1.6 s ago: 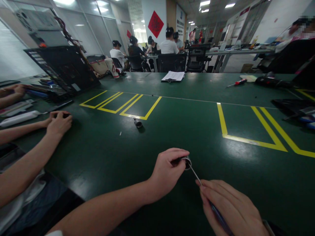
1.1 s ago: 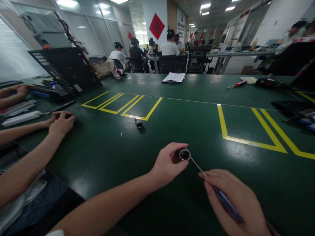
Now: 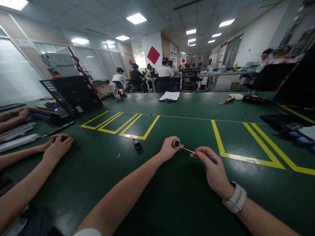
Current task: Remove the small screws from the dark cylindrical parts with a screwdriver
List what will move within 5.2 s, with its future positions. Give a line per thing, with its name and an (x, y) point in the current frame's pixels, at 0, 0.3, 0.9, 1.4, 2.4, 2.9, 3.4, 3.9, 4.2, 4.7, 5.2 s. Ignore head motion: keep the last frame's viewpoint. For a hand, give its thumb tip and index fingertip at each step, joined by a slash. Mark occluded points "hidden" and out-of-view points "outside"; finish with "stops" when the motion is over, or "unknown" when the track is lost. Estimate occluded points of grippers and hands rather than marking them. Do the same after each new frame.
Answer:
dark cylindrical part with metal rim: (176, 144) (179, 147) (179, 148) (180, 150) (181, 150) (182, 153) (181, 150) (179, 147) (176, 145) (179, 148) (178, 148)
blue-handled screwdriver: (199, 155) (196, 156) (197, 153) (197, 155) (198, 155) (198, 157) (198, 155) (198, 153) (199, 154) (200, 156) (205, 152)
left hand: (184, 146)/(180, 146) (183, 147)/(181, 148) (186, 151)/(182, 151) (184, 150)/(182, 151) (185, 152)/(182, 152) (182, 151)/(183, 152) (186, 153)/(182, 152) (182, 148)/(180, 149) (180, 147)/(177, 147) (186, 152)/(182, 150) (185, 151)/(182, 149)
right hand: (198, 152)/(195, 152) (192, 156)/(189, 156) (196, 151)/(194, 153) (195, 153)/(193, 155) (198, 152)/(197, 153) (194, 155)/(194, 156) (197, 152)/(196, 153) (199, 150)/(199, 152) (197, 152)/(197, 154) (194, 153)/(194, 156) (203, 150)/(204, 152)

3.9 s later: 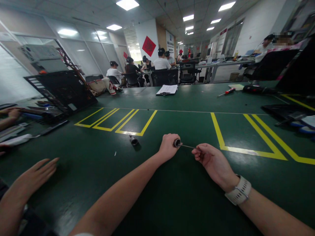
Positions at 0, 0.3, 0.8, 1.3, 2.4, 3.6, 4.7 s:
blue-handled screwdriver: (197, 149) (199, 150) (199, 152) (205, 148) (197, 150) stops
right hand: (198, 146)/(198, 147) (196, 148)/(196, 149) (194, 149)/(194, 152) (203, 146)/(203, 148) (196, 147)/(193, 150) (194, 148)/(192, 149) (196, 149)/(196, 151)

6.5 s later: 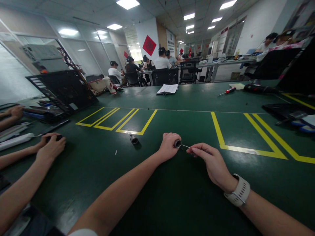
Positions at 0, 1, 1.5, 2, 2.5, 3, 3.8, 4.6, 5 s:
dark cylindrical part with metal rim: (178, 144) (178, 144) (178, 145) (177, 144) (180, 146) (179, 145) (177, 149) (173, 150) (172, 147)
blue-handled screwdriver: (195, 149) (196, 148) (196, 149) (196, 147) (197, 149) (197, 149) (202, 145) (194, 149) (179, 138)
left hand: (179, 143)/(179, 144) (179, 144)/(180, 145) (178, 145)/(180, 146) (179, 144)/(179, 145) (178, 146)/(180, 147) (177, 143)/(179, 145) (186, 158)/(182, 146) outside outside/(192, 235)
right hand: (192, 148)/(189, 149) (196, 145)/(195, 146) (193, 148)/(192, 149) (196, 145)/(194, 147) (195, 146)/(194, 148) (196, 146)/(196, 147) (202, 142)/(202, 143) (184, 152)/(185, 149) (168, 149)/(174, 146)

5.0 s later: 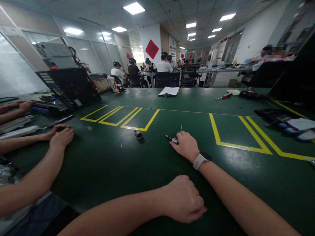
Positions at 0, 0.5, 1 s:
dark cylindrical part with metal rim: (174, 140) (176, 133) (219, 129)
blue-handled screwdriver: (181, 132) (184, 130) (228, 127)
right hand: (170, 142)/(175, 140) (177, 138)/(177, 134) (217, 134)/(220, 131)

